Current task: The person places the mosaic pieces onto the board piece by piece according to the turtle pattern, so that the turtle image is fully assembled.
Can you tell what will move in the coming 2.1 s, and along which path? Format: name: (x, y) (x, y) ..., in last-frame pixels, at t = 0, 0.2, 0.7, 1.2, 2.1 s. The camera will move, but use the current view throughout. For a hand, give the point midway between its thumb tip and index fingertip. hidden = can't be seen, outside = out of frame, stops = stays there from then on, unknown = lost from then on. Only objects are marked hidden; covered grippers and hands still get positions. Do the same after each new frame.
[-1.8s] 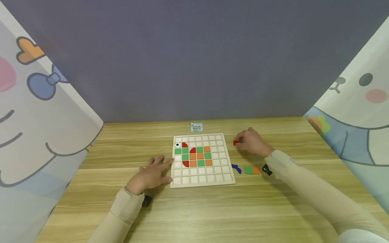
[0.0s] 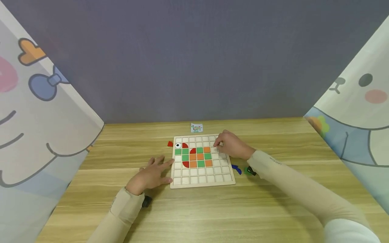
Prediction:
red quarter-circle tile: (170, 144) (170, 144) (170, 144) (163, 135) (168, 129)
right hand: (216, 149) (211, 149) (185, 143) (165, 139) (167, 135)

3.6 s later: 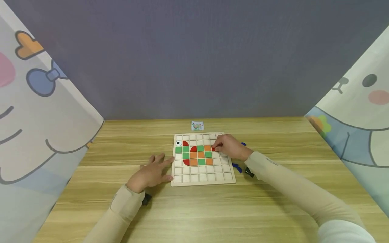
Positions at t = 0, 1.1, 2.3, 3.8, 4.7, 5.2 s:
orange square tile: hidden (257, 169) (234, 158) (216, 153) stops
green square tile: hidden (248, 169) (248, 169) (248, 169) (238, 163) (218, 161)
right hand: (214, 151) (238, 155) (236, 164) (237, 161) (240, 169) (220, 166)

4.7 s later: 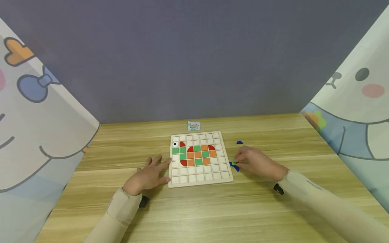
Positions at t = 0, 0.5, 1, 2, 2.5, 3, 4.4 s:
green square tile: (235, 163) (215, 161) stops
blue semicircle tile: (239, 142) (239, 142) (239, 142) (237, 143) (221, 151) stops
blue semicircle tile: (237, 169) (237, 169) (237, 169) (237, 169) (237, 169) (237, 169) (245, 161)
right hand: (237, 168) (217, 166) (214, 167) (240, 145) (223, 155) (221, 155) (245, 169)

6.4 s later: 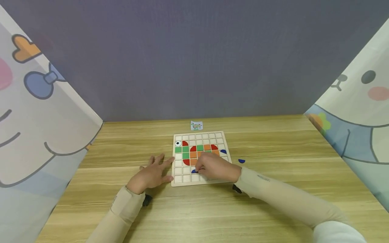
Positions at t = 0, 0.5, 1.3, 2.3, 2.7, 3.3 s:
blue semicircle tile: (241, 161) (241, 161) (243, 163) (250, 165) (250, 163) (229, 166)
right hand: (197, 175) (229, 166) (244, 166) (250, 166) (251, 165) (229, 169)

